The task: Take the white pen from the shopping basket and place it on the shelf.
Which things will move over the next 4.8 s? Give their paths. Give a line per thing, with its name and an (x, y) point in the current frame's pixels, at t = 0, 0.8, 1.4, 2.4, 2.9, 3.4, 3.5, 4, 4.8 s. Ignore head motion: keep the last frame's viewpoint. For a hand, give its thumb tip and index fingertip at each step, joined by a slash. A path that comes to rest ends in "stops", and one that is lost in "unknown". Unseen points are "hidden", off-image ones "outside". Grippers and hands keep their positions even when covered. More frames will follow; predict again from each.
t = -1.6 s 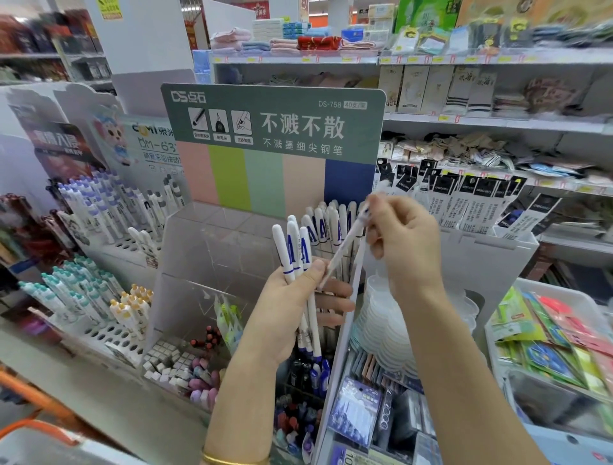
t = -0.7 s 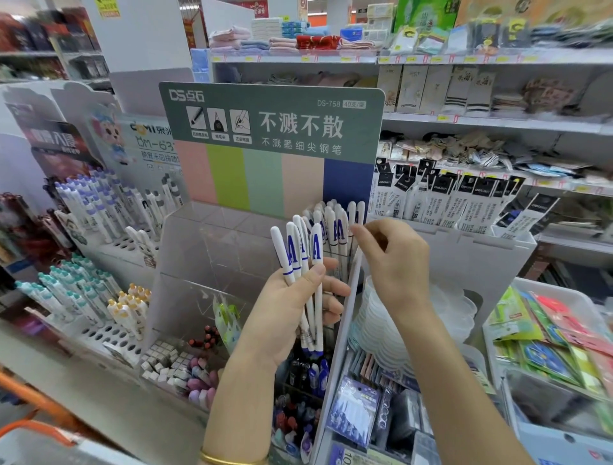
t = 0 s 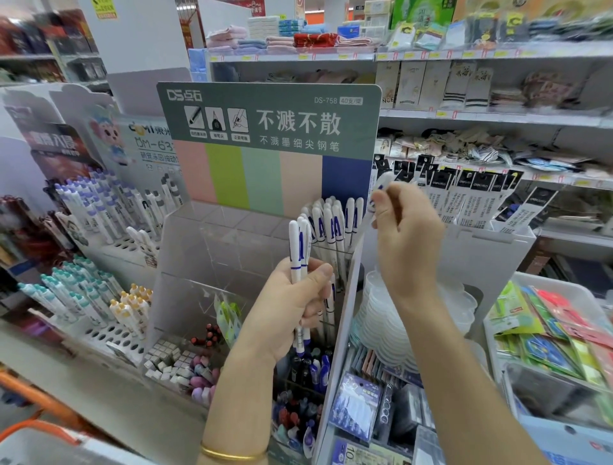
bunch of white pens: (300, 283) (300, 283) (290, 285) (311, 287) (286, 283) (302, 289) (311, 290) (366, 269) hidden
white pen with blue clip: hidden (341, 245) (341, 273) hidden hidden hidden hidden hidden hidden
white pen with blue clip: hidden hidden hidden (331, 263) (351, 270) hidden hidden hidden hidden
left hand: (331, 268)/(324, 270) (321, 261)/(331, 259) (309, 262)/(306, 267) (328, 273)/(339, 269) (297, 262)/(312, 257) (311, 271)/(328, 266) (322, 276)/(337, 270) (301, 294)/(310, 293) (264, 340)/(275, 337)
right hand: (378, 190)/(373, 203) (358, 209)/(350, 225) (335, 264)/(344, 261) (331, 251)/(326, 253) (350, 255)/(360, 233) (350, 260)/(344, 243) (338, 252)/(338, 236) (386, 243)/(394, 223) (309, 321)/(290, 301)

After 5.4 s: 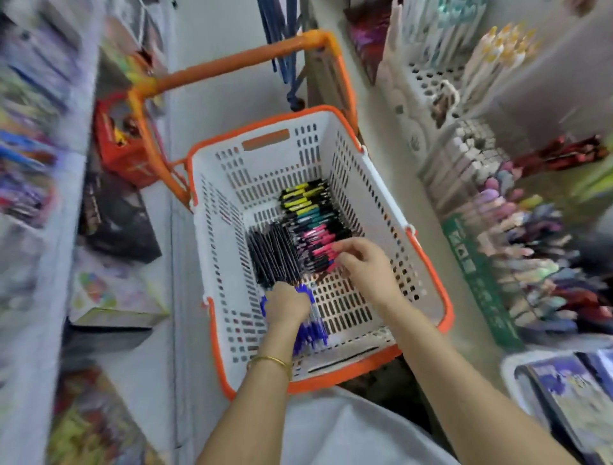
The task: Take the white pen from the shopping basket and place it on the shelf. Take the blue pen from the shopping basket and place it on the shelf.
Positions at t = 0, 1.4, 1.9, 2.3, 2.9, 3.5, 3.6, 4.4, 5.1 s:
bunch of blue pens: (302, 316) (305, 313) (306, 313) (307, 313) (307, 294) (423, 196) (443, 189) (528, 178) (426, 188)
left hand: (296, 298)/(294, 308) (303, 314)/(262, 313) (302, 311)/(277, 318) (304, 316)/(288, 320) (325, 284)/(310, 283) (450, 220)/(456, 191) (478, 215)/(474, 179) (546, 204)/(579, 168) (468, 199)/(459, 180)
right hand: (342, 256)/(331, 248) (342, 267)/(332, 261) (340, 267)/(330, 264) (341, 268)/(331, 264) (339, 270)/(330, 269) (432, 192)/(438, 173) (446, 189)/(436, 164) (521, 179)/(531, 159) (445, 199)/(430, 176)

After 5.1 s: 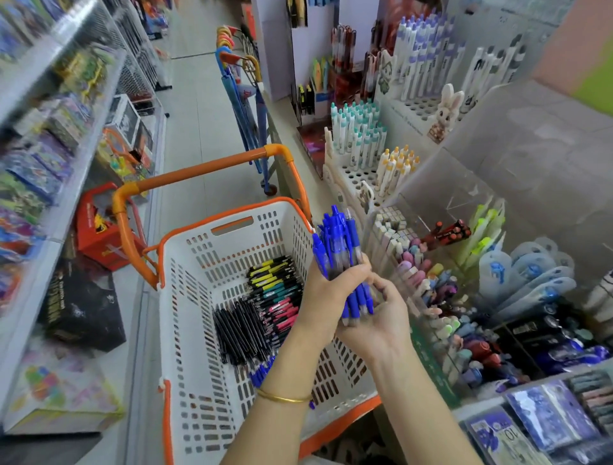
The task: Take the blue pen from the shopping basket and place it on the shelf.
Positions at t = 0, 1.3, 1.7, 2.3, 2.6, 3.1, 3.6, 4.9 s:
bunch of blue pens: (343, 264) (301, 290) (295, 283) (305, 291) (298, 294) (295, 293) (282, 283) (297, 285)
left hand: (372, 271)/(365, 257) (328, 285)/(327, 281) (313, 270)/(327, 260) (328, 296)/(333, 280) (318, 294)/(330, 277) (316, 298)/(335, 274) (300, 273)/(299, 264) (314, 275)/(323, 268)
right hand: (361, 271)/(347, 253) (381, 223)/(390, 237) (325, 280)/(333, 283) (311, 240)/(304, 246) (312, 260)/(296, 254) (343, 211)/(340, 209) (353, 234)/(357, 236) (298, 250)/(301, 236)

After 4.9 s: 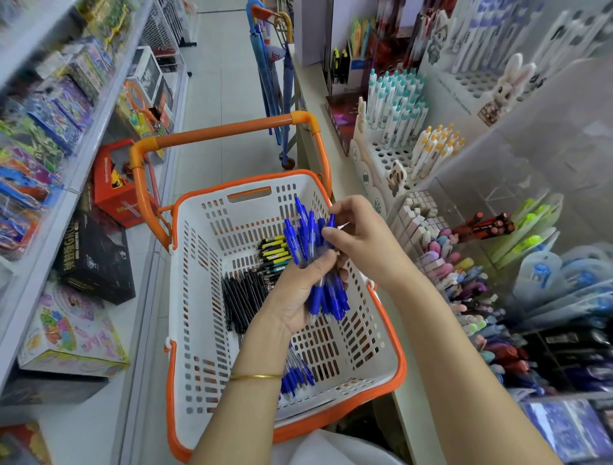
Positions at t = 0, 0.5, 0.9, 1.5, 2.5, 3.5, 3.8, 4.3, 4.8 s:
bunch of blue pens: (318, 263) (305, 257) (306, 254) (327, 271) (309, 260) (322, 267) (328, 270) (320, 270) (308, 264)
left hand: (338, 255)/(347, 248) (322, 240)/(325, 245) (323, 242)/(330, 238) (352, 277)/(354, 264) (326, 244)/(337, 232) (344, 262)/(347, 246) (337, 241)/(352, 236) (335, 243)/(348, 242) (317, 237)/(334, 236)
right hand: (323, 226)/(328, 211) (371, 216)/(372, 214) (333, 256)/(330, 247) (335, 194)/(328, 202) (347, 246)/(356, 255) (314, 224)/(327, 230) (341, 216)/(350, 226) (359, 209)/(363, 210) (346, 244)/(357, 246)

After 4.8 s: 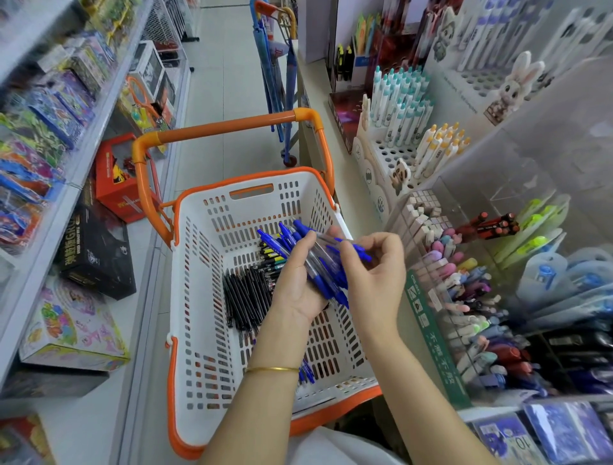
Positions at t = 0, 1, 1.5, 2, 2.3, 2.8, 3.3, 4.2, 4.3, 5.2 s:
bunch of blue pens: (310, 262) (334, 274) (329, 277) (314, 254) (313, 259) (338, 279) (348, 283) (324, 282) (316, 272) (353, 245)
left hand: (320, 235)/(337, 234) (352, 259)/(357, 257) (351, 265)/(354, 266) (331, 235)/(338, 227) (333, 241)/(337, 236) (348, 254)/(352, 243) (367, 270)/(369, 262) (352, 273)/(351, 260) (338, 259)/(336, 245) (366, 251)/(360, 227)
right hand: (349, 242)/(360, 245) (312, 211)/(321, 219) (389, 161)/(395, 172) (347, 241)/(343, 229) (339, 248)/(330, 244) (293, 223)/(303, 225) (333, 182)/(344, 194) (398, 177)/(407, 180) (393, 189)/(398, 185) (358, 220)/(337, 224)

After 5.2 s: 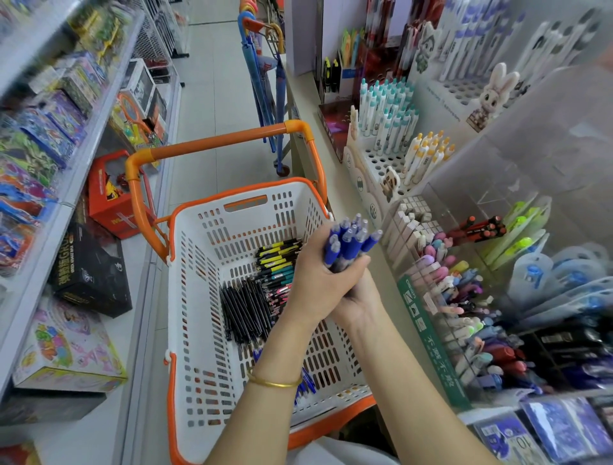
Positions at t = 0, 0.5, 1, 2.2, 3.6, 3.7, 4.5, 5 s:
bunch of blue pens: (347, 254) (366, 252) (418, 234) (400, 204) (411, 207) (411, 207) (400, 213) (404, 213)
left hand: (360, 259)/(353, 236) (384, 259)/(377, 239) (450, 245)/(450, 227) (421, 207)/(427, 200) (438, 208)/(443, 192) (435, 209)/(441, 192) (422, 204)/(427, 203) (430, 207)/(436, 203)
right hand: (350, 229)/(330, 234) (375, 242)/(358, 233) (465, 215)/(448, 208) (464, 166)/(462, 174) (425, 177)/(415, 190) (425, 179)/(417, 190) (467, 181)/(463, 181) (444, 168)/(438, 178)

